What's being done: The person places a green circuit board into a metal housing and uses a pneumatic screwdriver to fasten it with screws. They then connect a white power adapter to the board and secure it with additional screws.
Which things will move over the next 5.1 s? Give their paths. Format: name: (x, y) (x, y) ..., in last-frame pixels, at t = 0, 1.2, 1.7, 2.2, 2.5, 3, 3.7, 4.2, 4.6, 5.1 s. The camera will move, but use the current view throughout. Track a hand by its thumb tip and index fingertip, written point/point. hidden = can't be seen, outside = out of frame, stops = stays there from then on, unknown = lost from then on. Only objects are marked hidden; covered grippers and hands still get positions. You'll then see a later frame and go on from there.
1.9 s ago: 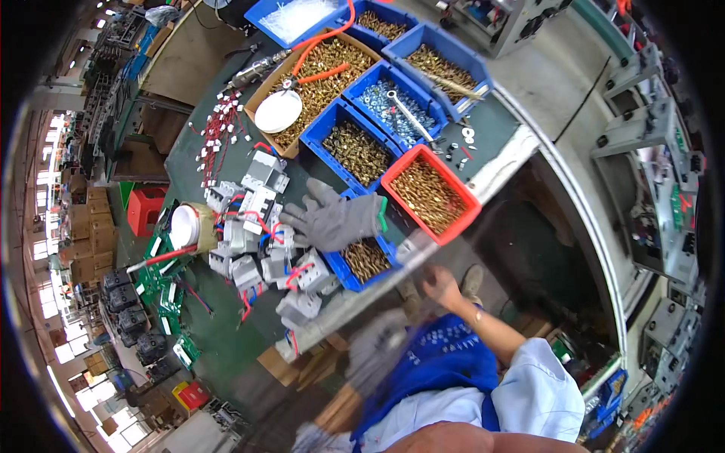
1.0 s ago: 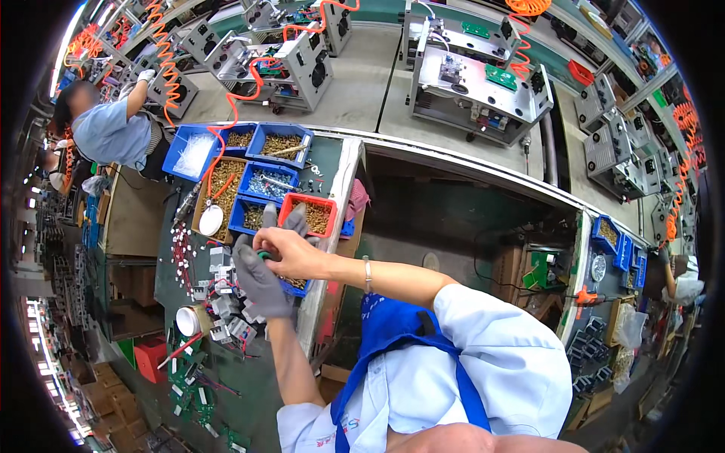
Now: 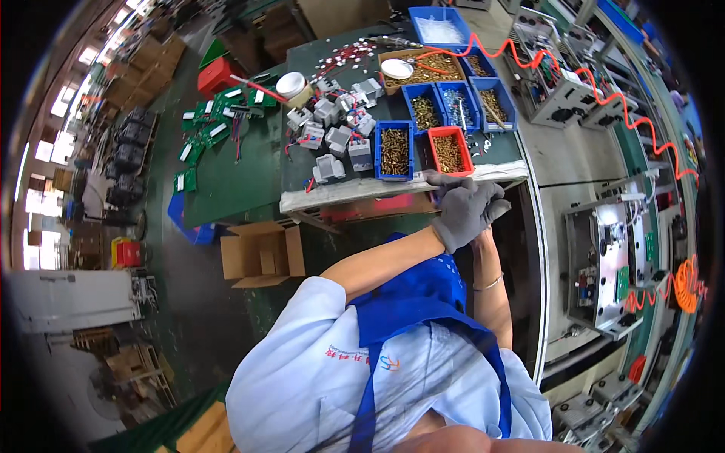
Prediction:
green circuit board with red and blue wires: hidden (236, 105) (232, 119) (222, 121) (329, 76) (461, 106) (519, 183) (626, 325) (652, 298) (651, 249)
green circuit board with red and blue wires: hidden (256, 91) (256, 91) (256, 91) (256, 91) (273, 99) (233, 157) (418, 134) (567, 155) (645, 196)
left hand: (507, 206)/(497, 195) (261, 105)/(252, 112) (224, 132)/(229, 130) (215, 149)/(230, 139) (251, 124)/(272, 131) (265, 108)/(268, 107) (219, 181)/(221, 181) (360, 139)/(373, 141) (535, 140)/(538, 145) (631, 171)/(630, 173)
right hand: (478, 186)/(458, 180) (286, 67)/(306, 55) (265, 134)/(270, 135) (244, 123)/(247, 117) (359, 75)/(354, 73) (476, 128)/(471, 121) (535, 202)/(531, 190) (619, 350)/(624, 340) (658, 312)/(654, 308) (657, 257)/(651, 260)

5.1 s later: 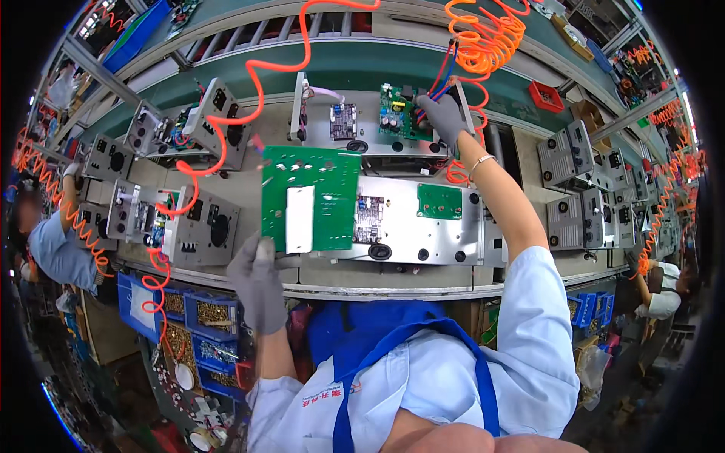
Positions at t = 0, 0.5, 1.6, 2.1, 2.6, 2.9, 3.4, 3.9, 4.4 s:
green circuit board with red and blue wires: (310, 199) (343, 155) (470, 203) (441, 242) (437, 227) stops
left hand: (266, 241)/(272, 226) (305, 186)/(306, 175) (418, 252)/(428, 253) (416, 281)/(408, 261) (412, 264)/(406, 250) (408, 267)/(399, 252) (384, 285)/(379, 272) (307, 365)/(300, 361) (260, 408)/(247, 402)
right hand: (420, 100)/(422, 110) (418, 108)/(420, 118) (498, 190)/(503, 174) (462, 232)/(467, 224) (457, 219)/(460, 210) (454, 222)/(458, 213) (526, 218)/(530, 204) (481, 219)/(479, 220) (559, 271)/(560, 262)

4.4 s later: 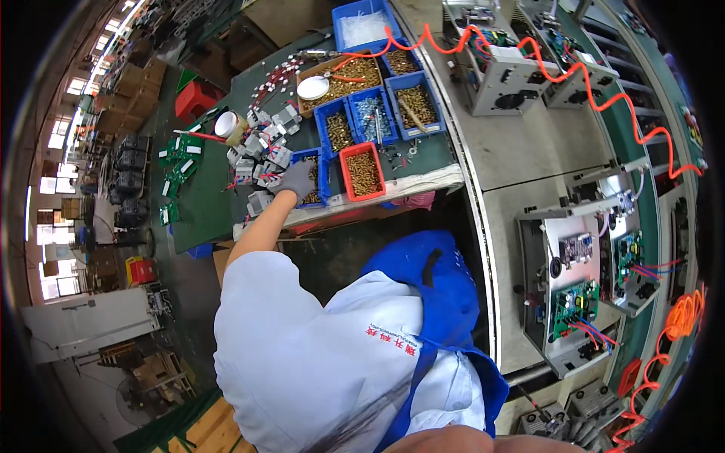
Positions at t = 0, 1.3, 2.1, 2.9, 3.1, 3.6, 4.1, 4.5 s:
pneumatic screwdriver: hidden (579, 407) (584, 415) (598, 397) (596, 391) (599, 365) (598, 365) (612, 393)
handful of brass screws: hidden (492, 275) (536, 325) hidden hidden hidden hidden hidden
left hand: (310, 181)/(312, 165) (514, 267)/(512, 268) (545, 316)/(541, 322) (554, 292)/(545, 300) (550, 285)/(544, 288) (548, 291)/(544, 296) (550, 289)/(546, 293) (556, 291)/(553, 295)
right hand: (597, 413)/(599, 411) (576, 415)/(603, 409) (580, 420)/(598, 414) (597, 390)/(611, 392) (596, 377)/(611, 379) (599, 344)/(613, 345) (598, 343)/(614, 340) (612, 387)/(632, 378)

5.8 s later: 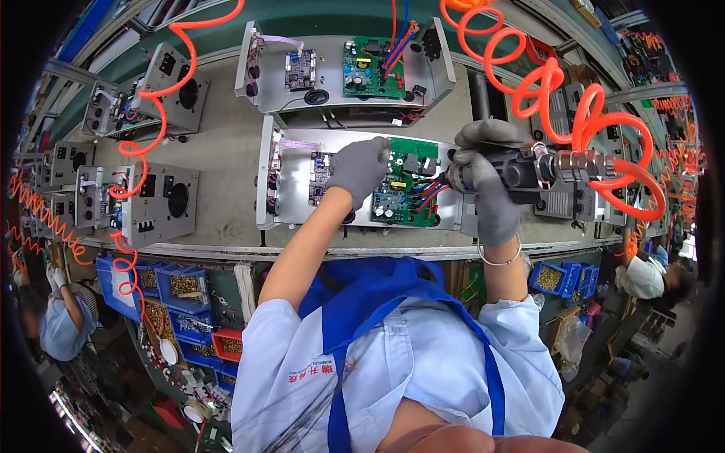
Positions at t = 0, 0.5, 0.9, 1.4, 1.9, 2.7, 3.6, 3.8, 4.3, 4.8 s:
pneumatic screwdriver: (504, 172) (483, 176) (474, 177) (487, 165) (564, 183) (544, 124) (489, 53) (487, 56) (483, 50) (493, 51)
handful of brass screws: hidden hidden hidden hidden (368, 152) (367, 96) (365, 72) (365, 68) (361, 63) (364, 62)
left hand: (387, 149)/(382, 147) (383, 151)/(378, 152) (379, 151)/(376, 154) (366, 147)/(370, 139) (357, 151)/(376, 137) (353, 90)/(365, 92) (364, 49)/(378, 58) (361, 50)/(373, 58) (350, 51)/(361, 56) (352, 50)/(364, 55)
right hand: (470, 161)/(483, 127) (451, 164)/(463, 137) (445, 170)/(453, 142) (460, 160)/(462, 133) (558, 180)/(581, 124) (549, 120)/(567, 74) (502, 41)/(510, 12) (490, 44)/(509, 16) (485, 43)/(504, 9) (500, 45)/(519, 15)

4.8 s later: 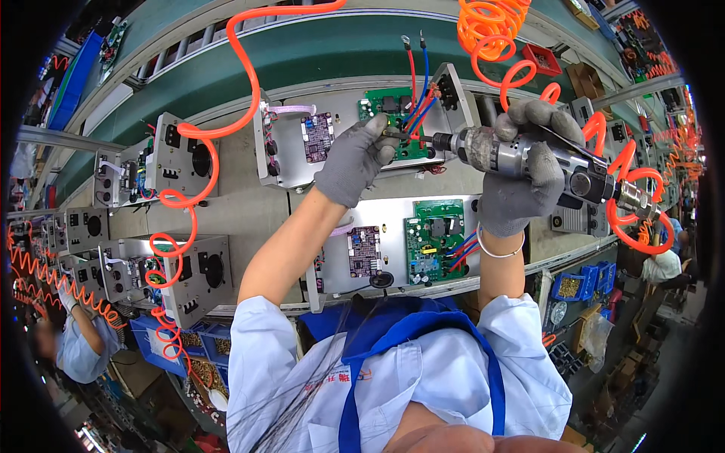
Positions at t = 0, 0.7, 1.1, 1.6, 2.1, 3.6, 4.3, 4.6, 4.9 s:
pneumatic screwdriver: (532, 161) (536, 167) (499, 144) (500, 149) (522, 164) (468, 123) (454, 106) (458, 117) (468, 108)
left hand: (375, 120)/(387, 122) (381, 122)/(394, 133) (381, 140)/(369, 127) (390, 166)/(385, 138) (394, 165)/(396, 150) (380, 161)/(376, 150) stops
right hand: (540, 156)/(560, 112) (532, 156)/(558, 119) (469, 126)/(479, 99) (478, 132)/(491, 97) (502, 150)/(524, 110) (433, 113)/(440, 91) (424, 101)/(431, 78) (429, 115)/(427, 89) (441, 100)/(449, 76)

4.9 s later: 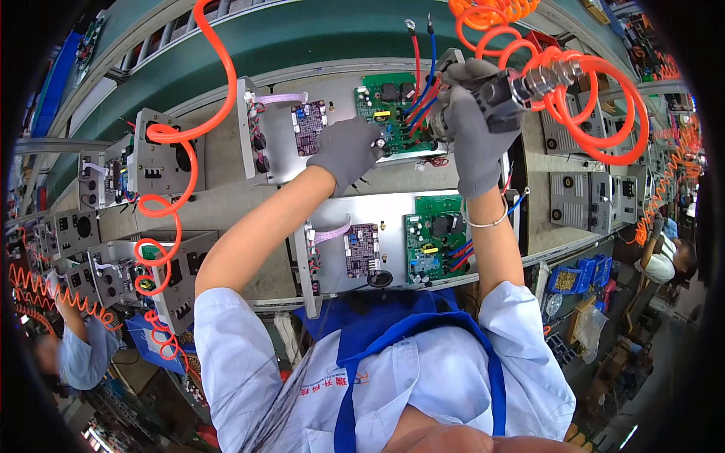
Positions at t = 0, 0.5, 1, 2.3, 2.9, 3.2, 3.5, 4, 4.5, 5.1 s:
pneumatic screwdriver: (483, 104) (474, 129) (470, 118) (515, 114) (454, 63) (446, 44) (445, 47) (458, 68) (499, 342) (382, 376)
left hand: (377, 155)/(373, 143) (379, 154)/(374, 143) (379, 153)/(373, 142) (360, 95)/(367, 112) (357, 100)/(360, 91) (358, 101)/(357, 91) (355, 103)/(357, 95) (353, 104)/(348, 93) (275, 334)/(262, 330) (289, 377)/(278, 373)
right hand: (452, 94)/(462, 67) (433, 120)/(434, 97) (435, 111)/(438, 83) (511, 92)/(532, 51) (422, 53)/(431, 32) (417, 40)/(426, 16) (412, 44)/(420, 20) (426, 53)/(420, 42) (480, 329)/(456, 326) (421, 416)/(412, 393)

